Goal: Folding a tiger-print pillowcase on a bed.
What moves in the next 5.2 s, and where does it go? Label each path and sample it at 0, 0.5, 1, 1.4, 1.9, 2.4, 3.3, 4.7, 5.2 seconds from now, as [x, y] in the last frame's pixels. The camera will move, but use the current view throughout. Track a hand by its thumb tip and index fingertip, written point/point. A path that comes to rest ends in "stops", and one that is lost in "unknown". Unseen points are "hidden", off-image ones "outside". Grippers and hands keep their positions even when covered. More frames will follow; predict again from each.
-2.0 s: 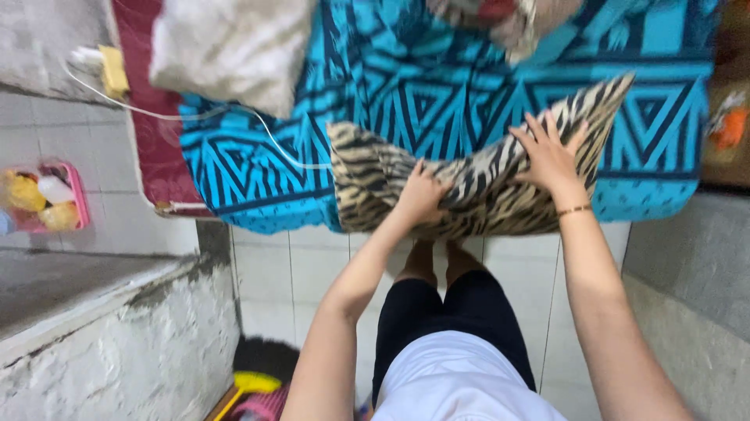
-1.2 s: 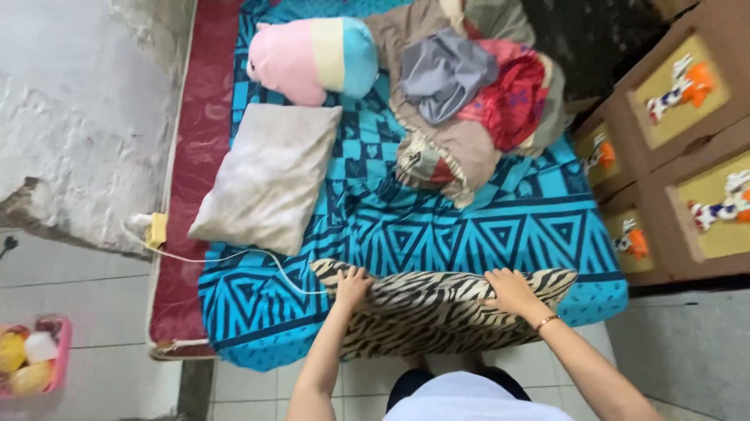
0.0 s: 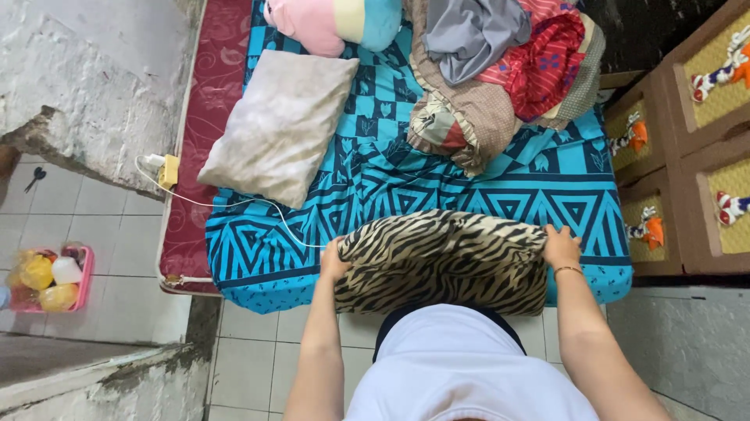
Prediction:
tiger-print pillowcase with pillow inside: [442, 262] [444, 248] [471, 202] [448, 221] [468, 213] [432, 223] [417, 231] [470, 210] [469, 235]
left hand: [352, 260]/[341, 237] [343, 218]/[332, 220] [295, 205]/[297, 208] [257, 177]/[259, 175] [260, 200]/[269, 204] [276, 174]/[268, 173] [332, 299]/[342, 304] [309, 210]/[325, 221] [316, 246]/[332, 250]
right hand: [544, 246]/[544, 227] [549, 208]/[561, 203] [646, 177]/[654, 169] [644, 152]/[644, 148] [672, 189]/[672, 183] [592, 131]/[598, 123] [522, 302]/[520, 314] [618, 166]/[614, 176] [647, 204]/[633, 215]

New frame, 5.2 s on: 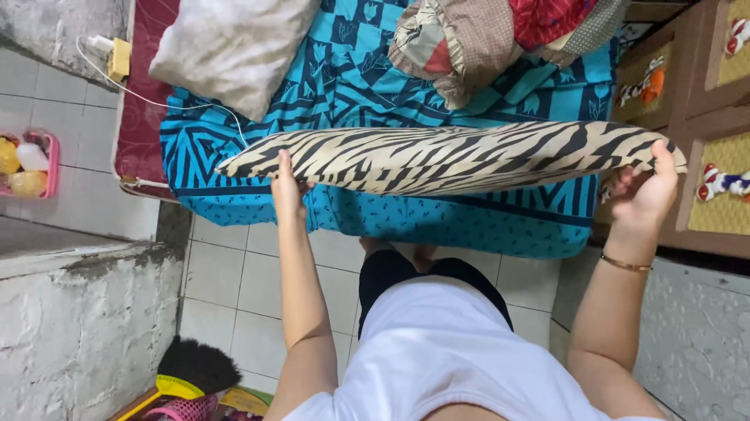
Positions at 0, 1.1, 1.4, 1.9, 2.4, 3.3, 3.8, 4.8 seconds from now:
tiger-print pillowcase with pillow inside: [451, 157] [456, 146] [452, 155] [446, 165] [440, 160] [422, 173] [416, 164] [427, 162]
left hand: [283, 150]/[303, 158] [349, 176]/[359, 182] [348, 202]/[354, 210] [342, 212]/[345, 212] [401, 207]/[403, 189] [319, 192]/[315, 194] [331, 194]/[329, 181] [396, 166]/[396, 146]
right hand: [661, 143]/[641, 154] [585, 196]/[576, 196] [573, 241]/[574, 237] [530, 238]/[534, 234] [430, 204]/[434, 188] [402, 191]/[411, 172] [393, 201]/[397, 179] [497, 154]/[506, 146]

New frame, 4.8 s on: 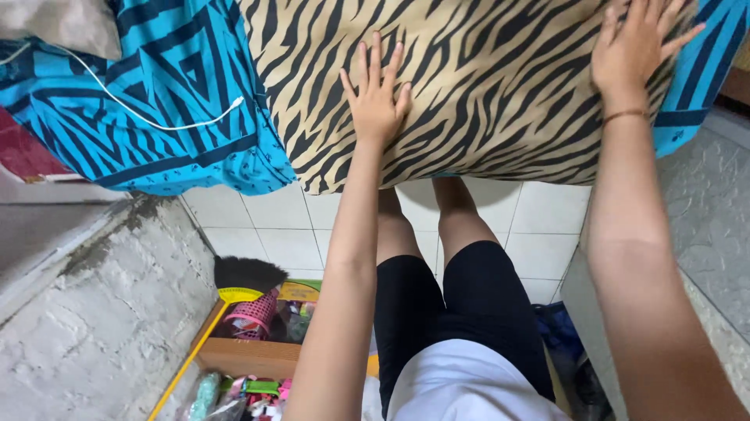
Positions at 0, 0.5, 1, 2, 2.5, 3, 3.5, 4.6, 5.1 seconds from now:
tiger-print pillowcase with pillow inside: [463, 61] [478, 62] [463, 70] [484, 103] [469, 98] [466, 114] [461, 113] [460, 68] [469, 53]
left hand: [407, 82]/[399, 44] [408, 83]/[396, 46] [409, 85]/[400, 50] [461, 143]/[464, 115] [314, 164]/[282, 164] [287, 197]/[302, 177] [302, 183]/[305, 173] [420, 76]/[411, 36] [386, 8]/outside
right hand: [612, 11]/outside [449, 46]/[454, 6] [645, 39]/[672, 20] [471, 146]/[494, 115] [604, 145]/[635, 126] [421, 132]/[428, 97] [572, 83]/[499, 74] [476, 17]/outside [490, 18]/outside

